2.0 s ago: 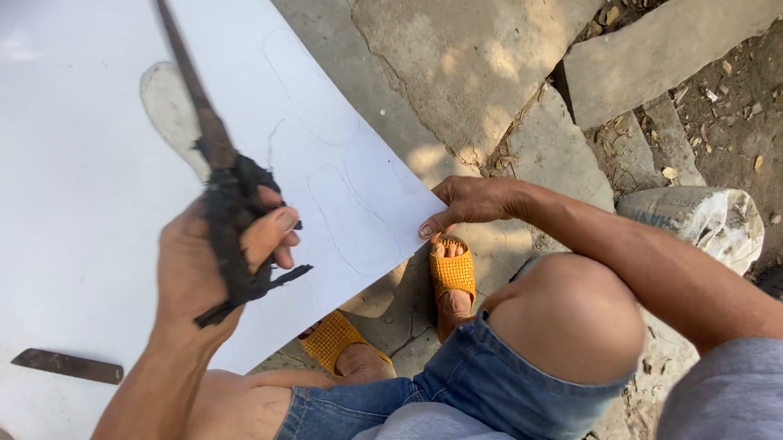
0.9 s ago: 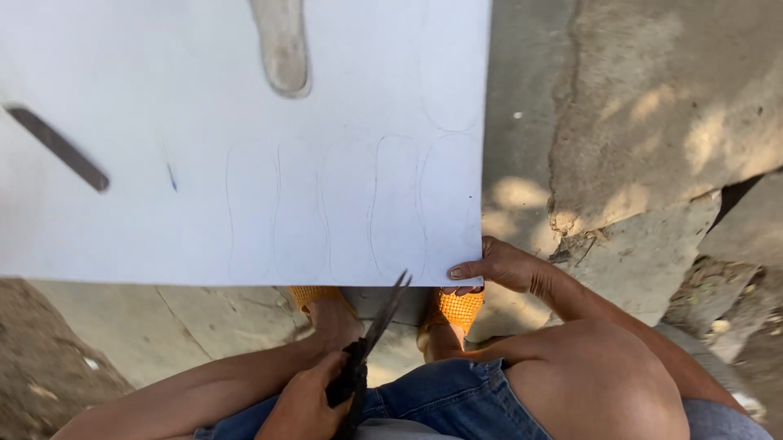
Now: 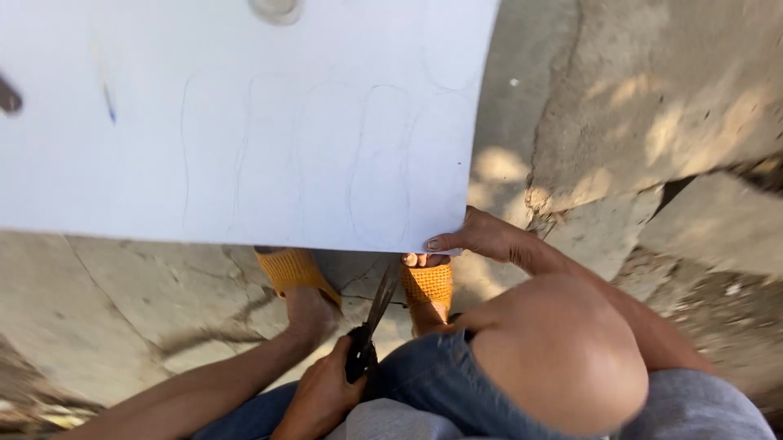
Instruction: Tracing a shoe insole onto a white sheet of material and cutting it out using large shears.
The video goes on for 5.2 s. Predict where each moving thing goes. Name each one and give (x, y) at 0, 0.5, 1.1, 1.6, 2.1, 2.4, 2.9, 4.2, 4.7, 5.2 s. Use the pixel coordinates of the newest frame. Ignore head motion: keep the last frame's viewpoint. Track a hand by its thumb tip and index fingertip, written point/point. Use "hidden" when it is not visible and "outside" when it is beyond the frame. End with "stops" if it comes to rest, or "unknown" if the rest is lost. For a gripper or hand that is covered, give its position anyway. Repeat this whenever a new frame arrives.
large shears with black wrapped handles: (371, 328) (373, 292) (395, 279) (392, 280) (395, 282) (396, 278) (397, 277) (400, 263) (401, 257) (398, 255)
large white sheet: (245, 122) (230, 111) (229, 133) (204, 117) (201, 118) (205, 118) (217, 124) (221, 128) (223, 127) (223, 121)
left hand: (321, 304)/(313, 306) (384, 314)/(374, 319) (397, 312)/(391, 299) (397, 313)/(392, 292) (402, 314)/(394, 301) (405, 309)/(396, 300) (405, 308)/(398, 309) (409, 293)/(405, 290) (408, 286)/(405, 284) (403, 288)/(396, 276)
right hand: (424, 251)/(416, 233) (413, 244)/(408, 237) (413, 248)/(411, 236) (416, 248)/(412, 238) (416, 248)/(412, 237) (415, 247)/(412, 237) (416, 244)/(412, 237) (414, 244)/(411, 236) (417, 238)/(416, 233) (435, 222)/(431, 217)

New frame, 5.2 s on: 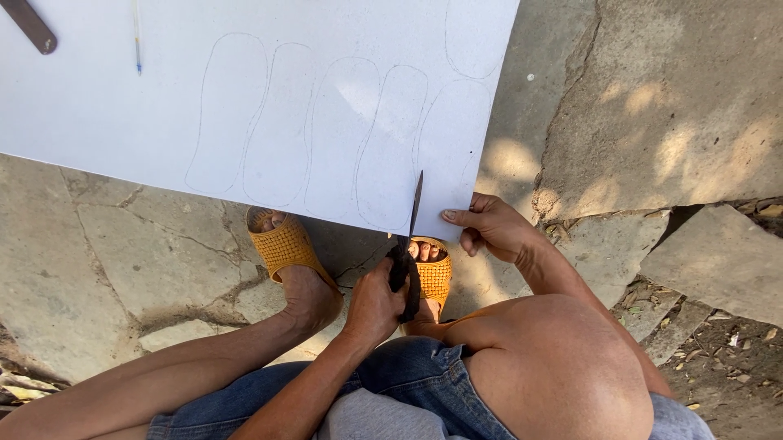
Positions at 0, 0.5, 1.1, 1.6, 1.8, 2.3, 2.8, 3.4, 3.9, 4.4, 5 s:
large shears with black wrapped handles: (406, 247) (411, 244) (412, 240) (416, 233) (417, 233) (420, 221) (420, 208) (415, 208) (418, 158) (421, 142) (425, 126)
large white sheet: (251, 98) (251, 100) (251, 100) (254, 101) (253, 100) (254, 98) (256, 96) (260, 97) (256, 92) (259, 81) (257, 58)
left hand: (409, 280)/(402, 269) (417, 274)/(404, 259) (421, 266)/(413, 263) (430, 264)/(422, 261) (436, 262)/(425, 263) (437, 255)/(427, 254) (434, 231)/(427, 249) (419, 235)/(401, 256) (404, 229)/(398, 233) (388, 232)/(388, 222) (356, 229)/(359, 217)

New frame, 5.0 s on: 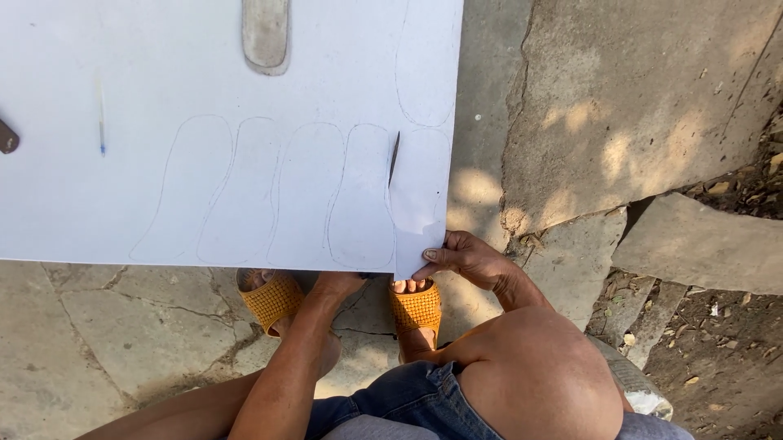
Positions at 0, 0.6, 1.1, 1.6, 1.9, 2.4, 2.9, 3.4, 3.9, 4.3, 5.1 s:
large shears with black wrapped handles: (393, 165) (398, 149) (355, 273) (216, 366) (97, 260) outside (245, 198) (274, 162) (284, 135) (293, 133) (318, 167)
large white sheet: (226, 132) (224, 127) (209, 106) (181, 88) (168, 84) outside outside outside outside outside outside
left hand: (342, 271)/(343, 259) (360, 259)/(361, 243) (342, 285)/(345, 271) (229, 411)/(235, 389) (127, 322)/(117, 282) outside (264, 227)/(262, 206) (258, 166)/(267, 179) (262, 172)/(279, 160) (257, 163)/(276, 160) (291, 203)/(310, 204)
right hand: (427, 257)/(411, 251) (426, 256)/(410, 251) (451, 257)/(436, 256) (447, 245)/(438, 229) (504, 184)/(467, 195) (437, 175)/(449, 190) (435, 187)/(445, 181) (356, 185)/(385, 189) (382, 181)/(386, 176) (408, 160)/(389, 143) (405, 159)/(392, 153)

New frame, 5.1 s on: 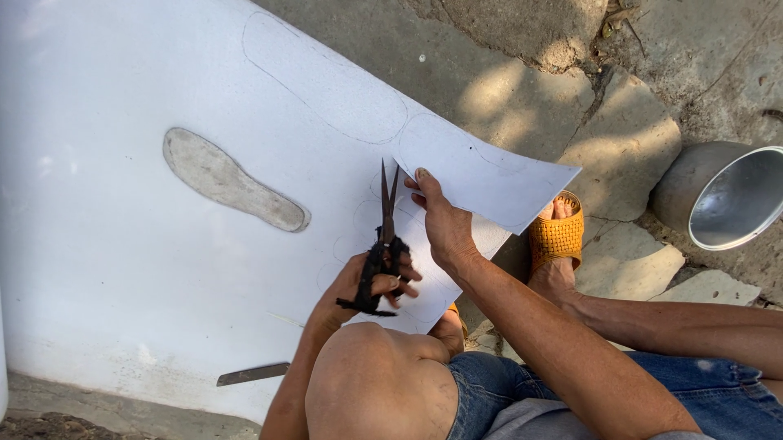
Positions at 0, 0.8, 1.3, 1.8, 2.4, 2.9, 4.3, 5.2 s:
large shears with black wrapped handles: (387, 242) (397, 202) (398, 206) (394, 210) (386, 214) (382, 212) (373, 212) (366, 207)
large white sheet: (190, 214) (187, 225) (186, 228) (183, 232) (175, 236) (178, 244) (174, 252) (184, 250)
white insole-sized piece: (483, 177) (483, 191) (486, 196) (487, 200) (488, 210) stops
left hand: (400, 282)/(411, 263) (429, 236)/(433, 216) (428, 247)/(430, 226) (422, 241)/(426, 233) (405, 251)/(411, 225) (398, 252)/(405, 231) (381, 251)/(391, 232) (371, 248)/(381, 232)
right hand: (417, 170)/(409, 172) (417, 183)/(405, 203) (421, 192)/(408, 208) (415, 200)/(403, 215) (416, 207)/(405, 226) (425, 209)/(413, 226) stops

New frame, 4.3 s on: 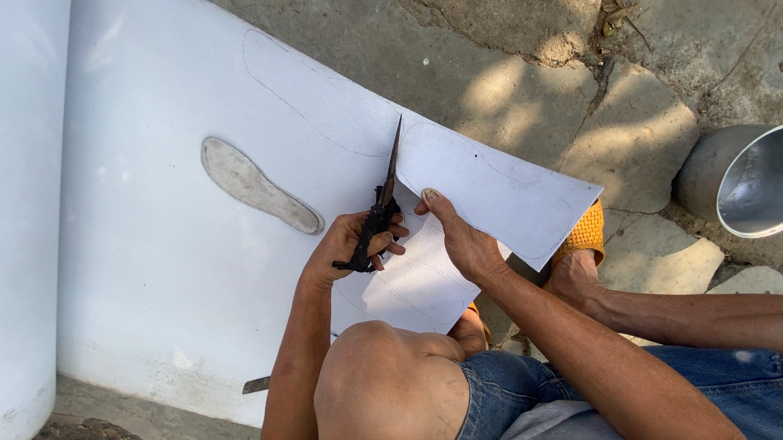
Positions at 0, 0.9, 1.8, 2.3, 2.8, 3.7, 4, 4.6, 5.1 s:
large shears with black wrapped handles: (384, 202) (378, 198) (383, 178) (305, 55) (75, 92) (389, 14) (405, 33) (390, 21) (529, 124)
large white sheet: (202, 220) (213, 210) (213, 208) hidden hidden hidden hidden hidden hidden
white insole-sized piece: (495, 191) (496, 187) (504, 171) (655, 29) outside outside outside hidden hidden
left hand: (393, 239)/(402, 221) (383, 237)/(393, 222) (387, 217)/(393, 214) (354, 115)/(350, 90) (262, 92)/(228, 102) (520, 70)/(452, 45) (522, 80)/(473, 52) (536, 68)/(471, 54) (567, 181)/(519, 126)
right hand: (429, 192)/(420, 213) (431, 188)/(420, 209) (447, 182)/(437, 203) (517, 81)/(530, 116) outside outside outside outside outside

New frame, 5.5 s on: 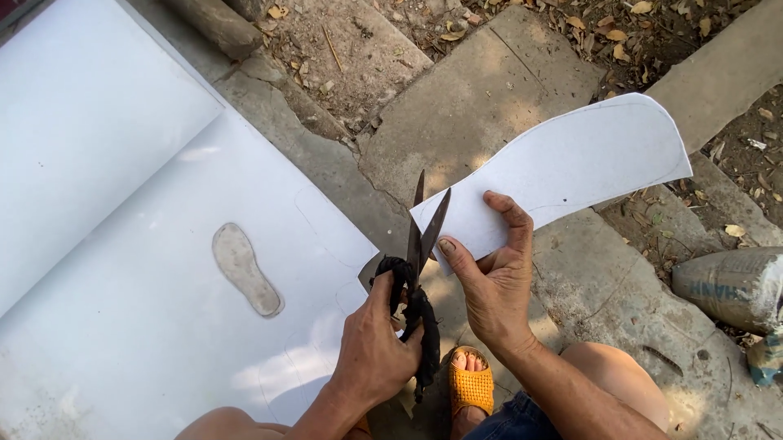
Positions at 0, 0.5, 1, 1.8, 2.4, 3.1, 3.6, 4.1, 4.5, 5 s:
large shears with black wrapped handles: (414, 271) (415, 271) (414, 271) (411, 274) (407, 284) (412, 285) (410, 281) (406, 278) (406, 278) (396, 275)
white insole-sized piece: (551, 169) (552, 180) (553, 189) (569, 165) (556, 132) (539, 139) (514, 145) (495, 155) (492, 155) (488, 172)
left hand: (426, 321)/(411, 281) (427, 319)/(419, 272) (427, 317)/(421, 274) (412, 319)/(408, 283) (401, 330)/(399, 302) (406, 335)/(399, 296) (406, 331)/(404, 301) (408, 328)/(408, 301) (403, 327)/(404, 312) (395, 321)/(387, 290)
right hand: (444, 242)/(488, 204) (439, 248)/(481, 236) (436, 250)/(474, 244) (447, 245)/(489, 237) (461, 242)/(498, 215) (460, 236)/(501, 217) (449, 246)/(480, 223) (439, 254)/(465, 230) (437, 251)/(462, 229) (530, 191)/(518, 194)

